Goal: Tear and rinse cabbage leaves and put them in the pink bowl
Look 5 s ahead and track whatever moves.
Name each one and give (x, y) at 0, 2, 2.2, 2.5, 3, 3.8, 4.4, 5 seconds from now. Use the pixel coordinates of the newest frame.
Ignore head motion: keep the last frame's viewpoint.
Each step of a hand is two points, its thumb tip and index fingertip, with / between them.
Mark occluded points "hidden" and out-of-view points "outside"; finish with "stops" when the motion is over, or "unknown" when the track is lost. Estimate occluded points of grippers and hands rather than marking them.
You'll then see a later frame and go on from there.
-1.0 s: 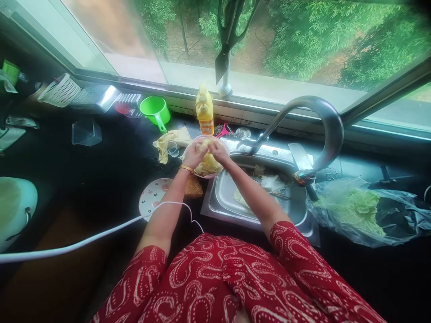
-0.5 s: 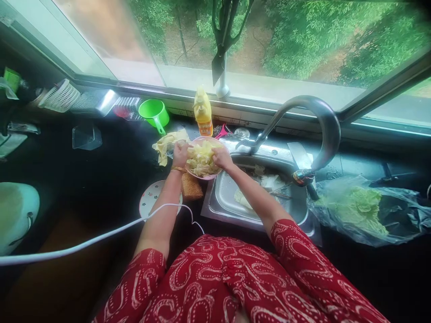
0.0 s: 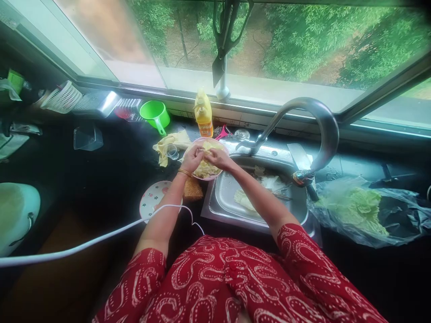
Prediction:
pale green cabbage leaf: (244, 200) (244, 200) (244, 200) (244, 200) (253, 200) (295, 202) (301, 202) (297, 202)
right hand: (201, 156)/(205, 158) (208, 152)/(205, 157) (207, 152)/(203, 148) (235, 173)/(231, 166) (257, 199)/(255, 193) (271, 187)/(267, 189) (269, 188)/(273, 191) (270, 191)/(270, 196)

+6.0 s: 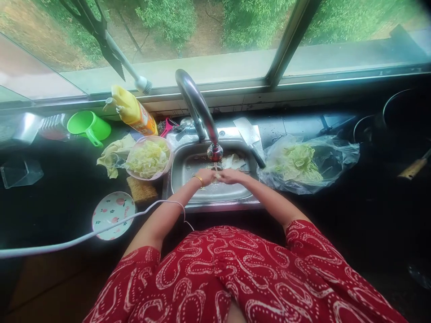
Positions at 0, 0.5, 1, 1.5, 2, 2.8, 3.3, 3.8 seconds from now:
left hand: (217, 179)/(214, 181) (211, 165)/(212, 170) (218, 180)/(221, 173) (214, 165)/(214, 168) (216, 171)/(214, 173) (219, 175)/(216, 175) unknown
right hand: (217, 180)/(219, 182) (222, 158)/(225, 166) (211, 179)/(218, 183) (221, 164)/(223, 166) (211, 171)/(216, 173) (214, 174)/(216, 171) (218, 168)/(223, 169) (216, 172)/(210, 178)

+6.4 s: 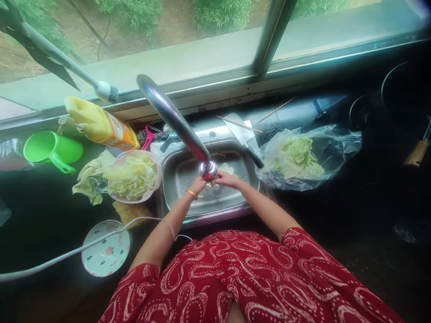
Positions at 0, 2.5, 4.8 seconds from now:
left hand: (213, 176)/(211, 176) (191, 193)/(195, 191) unknown
right hand: (214, 179)/(211, 175) (196, 164)/(194, 160) unknown

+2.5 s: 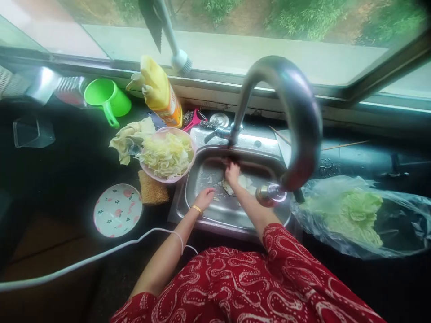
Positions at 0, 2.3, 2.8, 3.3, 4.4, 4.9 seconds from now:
clump of whitish scraps: (237, 184) hidden (246, 196) (257, 196) (365, 225) (365, 225)

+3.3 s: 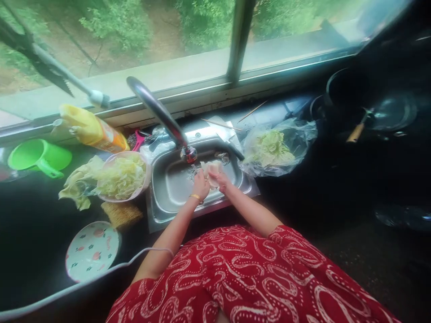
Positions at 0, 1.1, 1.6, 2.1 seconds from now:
clump of whitish scraps: (211, 172) (277, 152) stops
left hand: (207, 182)/(205, 171) (198, 186)/(198, 184) unknown
right hand: (207, 172)/(207, 169) (224, 168)/(222, 167) unknown

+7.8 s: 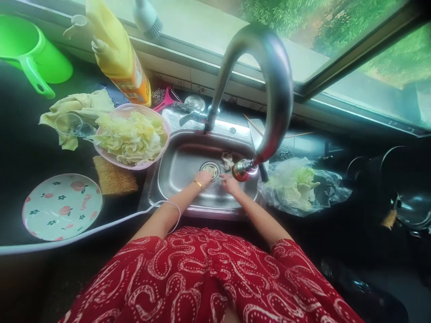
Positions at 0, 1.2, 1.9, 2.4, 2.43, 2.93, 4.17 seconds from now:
round metal sink strainer: (210, 171) (298, 179) (307, 180) (291, 176) (280, 178) (216, 172) (218, 175)
left hand: (209, 177)/(211, 178) (213, 190)/(215, 191) (217, 186)/(219, 186) (226, 183)/(227, 182) (228, 181)/(228, 179) (213, 169)/(214, 167) (225, 172)/(224, 175)
right hand: (223, 178)/(219, 173) (317, 179)/(314, 190) (324, 182)/(322, 194) (307, 184)/(301, 190) (294, 185)/(289, 189) (224, 184)/(216, 177) (223, 174)/(225, 178)

